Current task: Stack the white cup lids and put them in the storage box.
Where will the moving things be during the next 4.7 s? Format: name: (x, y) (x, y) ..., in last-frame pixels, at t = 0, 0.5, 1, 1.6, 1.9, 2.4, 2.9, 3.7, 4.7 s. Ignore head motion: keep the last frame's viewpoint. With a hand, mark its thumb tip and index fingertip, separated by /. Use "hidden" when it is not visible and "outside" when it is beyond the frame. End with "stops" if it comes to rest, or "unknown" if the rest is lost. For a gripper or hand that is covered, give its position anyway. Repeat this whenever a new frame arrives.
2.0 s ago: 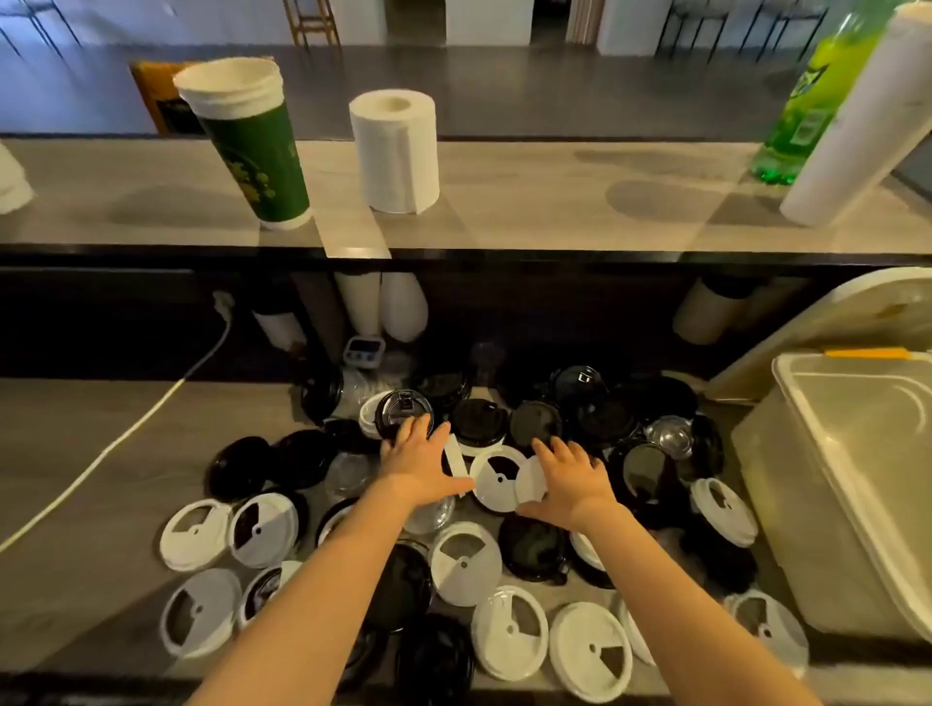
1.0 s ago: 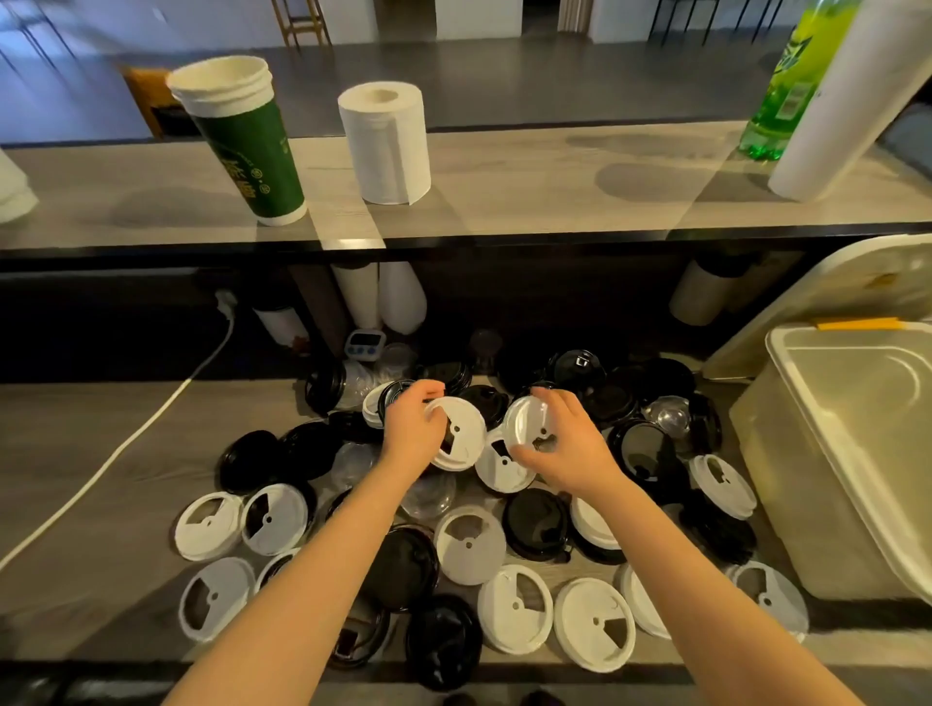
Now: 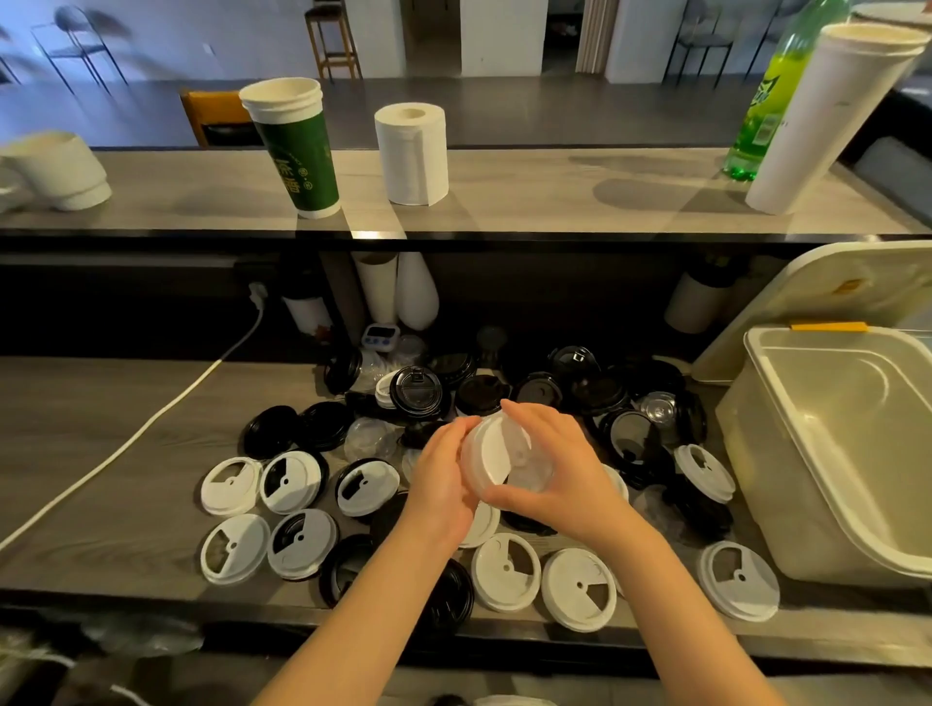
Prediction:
white cup lid: (481, 457) (473, 500) (414, 515) (412, 520) (429, 521) hidden hidden hidden hidden
white cup lid: (510, 453) (475, 488) (418, 511) (416, 518) (433, 520) hidden hidden hidden hidden
white cup lid: (505, 571) (505, 571) (502, 569) (512, 549) (510, 527) (447, 514) (454, 517) (447, 514) (531, 490)
white cup lid: (578, 588) (578, 588) (578, 588) (578, 588) (578, 588) (578, 588) (578, 588) (562, 579) (555, 495)
left hand: (469, 423)/(487, 418) (446, 483)/(455, 459) (409, 510)/(405, 510) (410, 512)/(405, 510) (424, 512)/(424, 501) (421, 500)/(436, 493) (433, 522)/(447, 499) (443, 512)/(435, 495) (526, 480)/(537, 477)
right hand: (481, 493)/(495, 397) (479, 502)/(489, 439) (493, 558)/(509, 510) (486, 576)/(525, 507) (480, 557)/(527, 490) (423, 557)/(450, 469) (437, 570)/(457, 473) (545, 600)/(567, 530) (532, 536)/(552, 446)

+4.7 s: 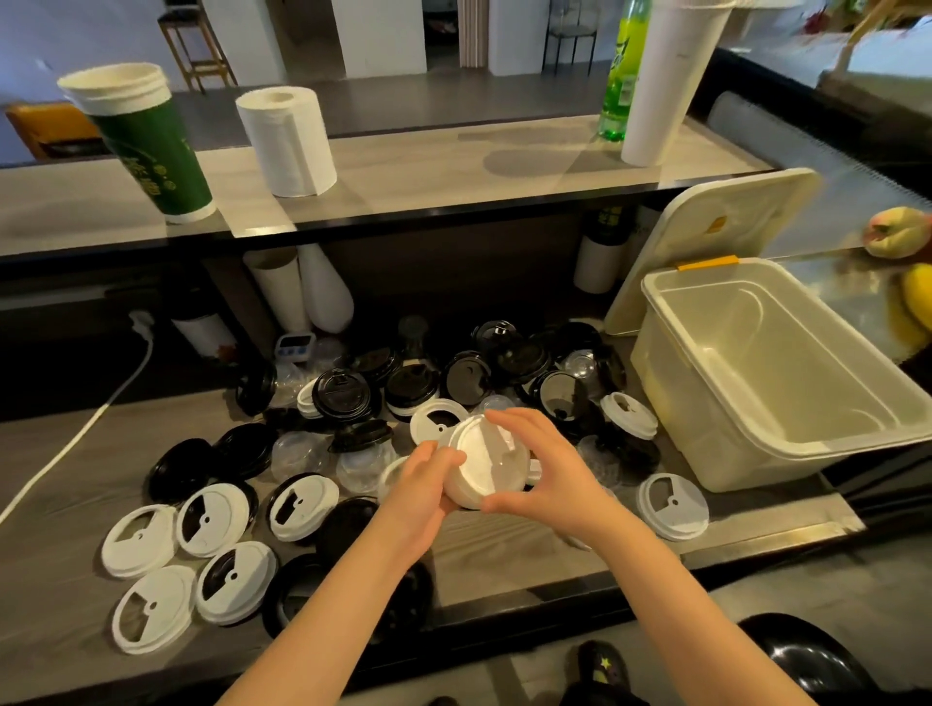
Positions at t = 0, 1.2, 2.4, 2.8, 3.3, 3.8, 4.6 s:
white cup lid: (488, 460) (769, 300) (724, 339) hidden hidden hidden hidden
white cup lid: (393, 477) (393, 477) (393, 477) (393, 477) (393, 477) (424, 485) (515, 468)
white cup lid: (591, 515) (591, 515) (591, 515) (591, 515) (591, 515) (585, 511) (535, 455)
left hand: (462, 454)/(472, 449) (726, 303)/(690, 286) (688, 325)/(651, 292) (589, 371)/(562, 342) (471, 478)/(440, 439) (453, 505)/(408, 448) (546, 501)/(493, 411)
right hand: (474, 506)/(479, 414) (738, 300)/(726, 305) (699, 330)/(699, 322) (675, 322)/(664, 311) (584, 478)/(578, 455) (570, 532)/(586, 471) (524, 472)/(536, 415)

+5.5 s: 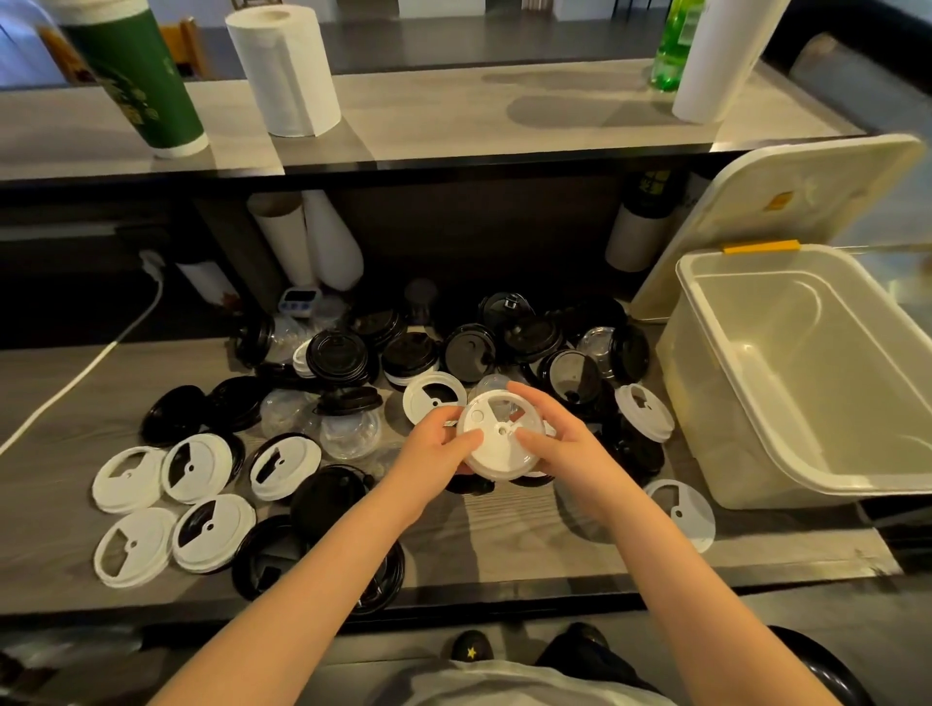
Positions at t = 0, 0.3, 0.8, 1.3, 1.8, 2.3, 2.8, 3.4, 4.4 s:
white cup lid: (495, 438) (485, 437) (427, 431) (446, 428) hidden hidden hidden hidden hidden
white cup lid: (499, 432) (488, 434) (432, 430) (451, 429) hidden hidden hidden hidden hidden
white cup lid: (543, 448) (543, 448) (524, 440) (490, 418) (470, 424) (479, 419) (661, 349) (757, 306) (706, 346)
left hand: (479, 431)/(479, 412) (466, 436)/(463, 419) (424, 421)/(411, 411) (444, 416)/(439, 403) (451, 413)/(452, 399) (455, 414)/(462, 387) (637, 326)/(643, 307) (751, 290)/(710, 260) (743, 322)/(692, 273)
right hand: (511, 433)/(503, 385) (506, 424)/(501, 383) (503, 460)/(528, 396) (466, 445)/(490, 375) (443, 469)/(465, 377) (500, 390)/(492, 365) (690, 310)/(677, 303) (795, 286)/(782, 296) (722, 349)/(713, 316)

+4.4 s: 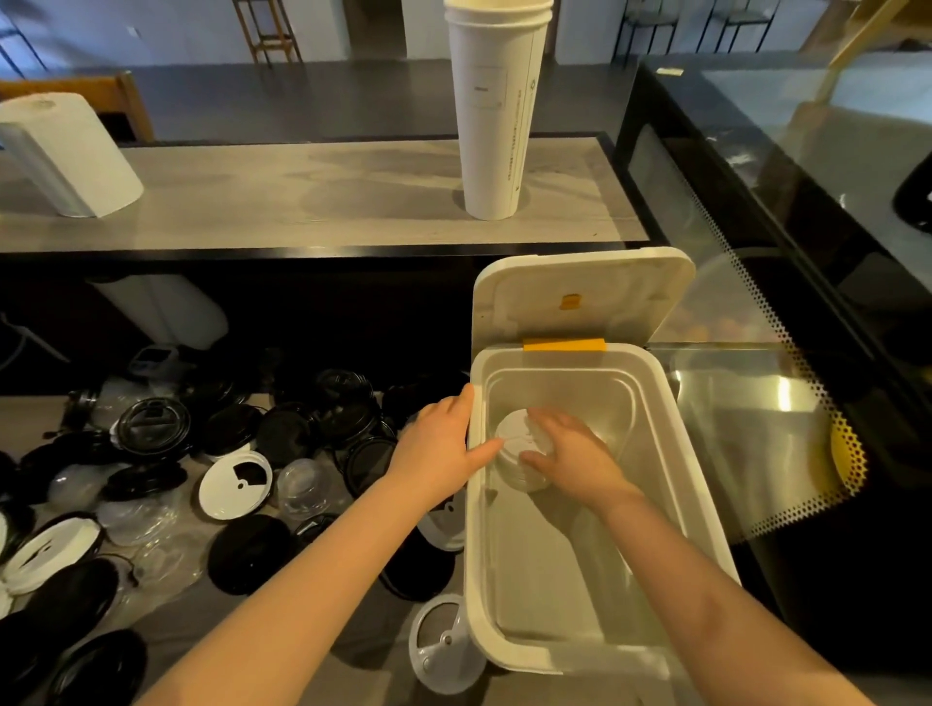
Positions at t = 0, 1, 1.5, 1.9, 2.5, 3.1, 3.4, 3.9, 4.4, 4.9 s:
white cup lid: (234, 485) (234, 485) (234, 485) (234, 485) (243, 481) (220, 447) (153, 480) (123, 476) (204, 512) (316, 556)
white cup lid: (446, 523) (446, 523) (446, 523) (442, 513) (436, 500) (322, 460) (175, 473) (144, 472) (212, 507) (324, 553)
left hand: (505, 434)/(472, 373) (506, 443)/(480, 377) (349, 415)/(339, 376) (250, 478)/(229, 443) (261, 512)/(229, 448) (223, 458)/(220, 421) (169, 463)/(204, 459) (145, 468)/(173, 437) (193, 494)/(193, 490) (317, 529)/(307, 532)
right hand: (525, 449)/(529, 409) (516, 456)/(531, 429) (423, 422)/(428, 398) (382, 486)/(415, 461) (406, 511)/(429, 497) (296, 478)/(310, 468) (137, 508)/(181, 427) (91, 526)/(156, 425) (239, 486)/(231, 519) (406, 594)/(453, 558)

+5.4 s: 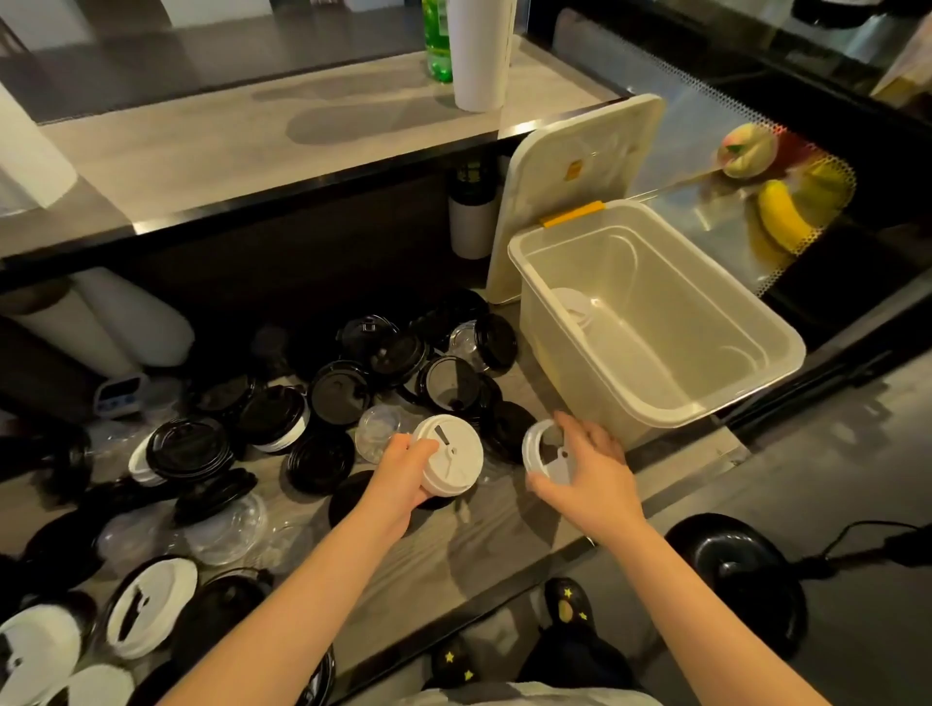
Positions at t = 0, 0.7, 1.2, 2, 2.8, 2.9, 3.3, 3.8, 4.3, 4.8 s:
white cup lid: (449, 453) (402, 436) hidden hidden hidden hidden hidden hidden hidden hidden
white cup lid: (550, 454) (427, 430) (482, 330) (571, 297) (559, 303) (558, 307) (562, 305) (566, 306) (576, 301) (576, 301)
left hand: (434, 443)/(432, 439) (404, 436)/(412, 417) (459, 335)/(467, 315) (580, 298)/(524, 263) (576, 297)/(521, 255) (577, 297)/(521, 256) (573, 299)/(520, 258) (570, 287)/(524, 261) (425, 313)/(394, 303) (221, 487)/(190, 457)
right hand: (530, 470)/(554, 406) (404, 478)/(410, 382) (498, 306)/(486, 281) (591, 278)/(589, 287) (573, 324)/(550, 291) (571, 329)/(549, 293) (583, 322)/(555, 290) (573, 328)/(554, 295) (500, 290)/(483, 259) (295, 457)/(297, 443)

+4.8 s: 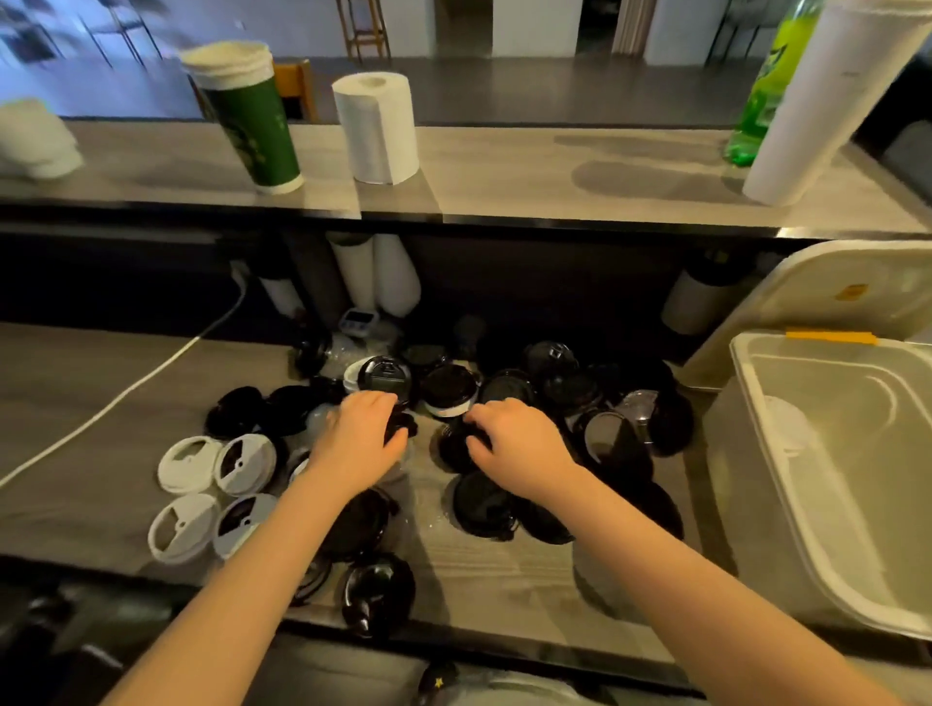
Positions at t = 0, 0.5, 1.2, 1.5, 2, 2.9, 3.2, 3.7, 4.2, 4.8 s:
white cup lid: (245, 525) (245, 525) (256, 523) (248, 512) (308, 440) (472, 403) (564, 405) (741, 402) (846, 420) (768, 425)
white cup lid: (301, 469) (301, 469) (309, 475) (302, 457) (323, 424) (475, 396) (568, 400) (746, 398) (852, 415) (773, 420)
left hand: (406, 424)/(395, 390) (254, 495)/(232, 484) (261, 534)/(229, 494) (256, 525)/(222, 485) (319, 464)/(285, 382) (448, 399)/(451, 375) (536, 401)/(536, 370) (734, 380)/(723, 353) (812, 418)/(778, 369) (798, 436)/(765, 363)
right hand: (468, 431)/(471, 421) (308, 485)/(325, 452) (281, 490)/(313, 436) (271, 482)/(300, 422) (286, 447)/(316, 382) (472, 394)/(471, 345) (569, 403)/(576, 346) (782, 399)/(784, 360) (890, 421)/(896, 402) (796, 420)/(808, 423)

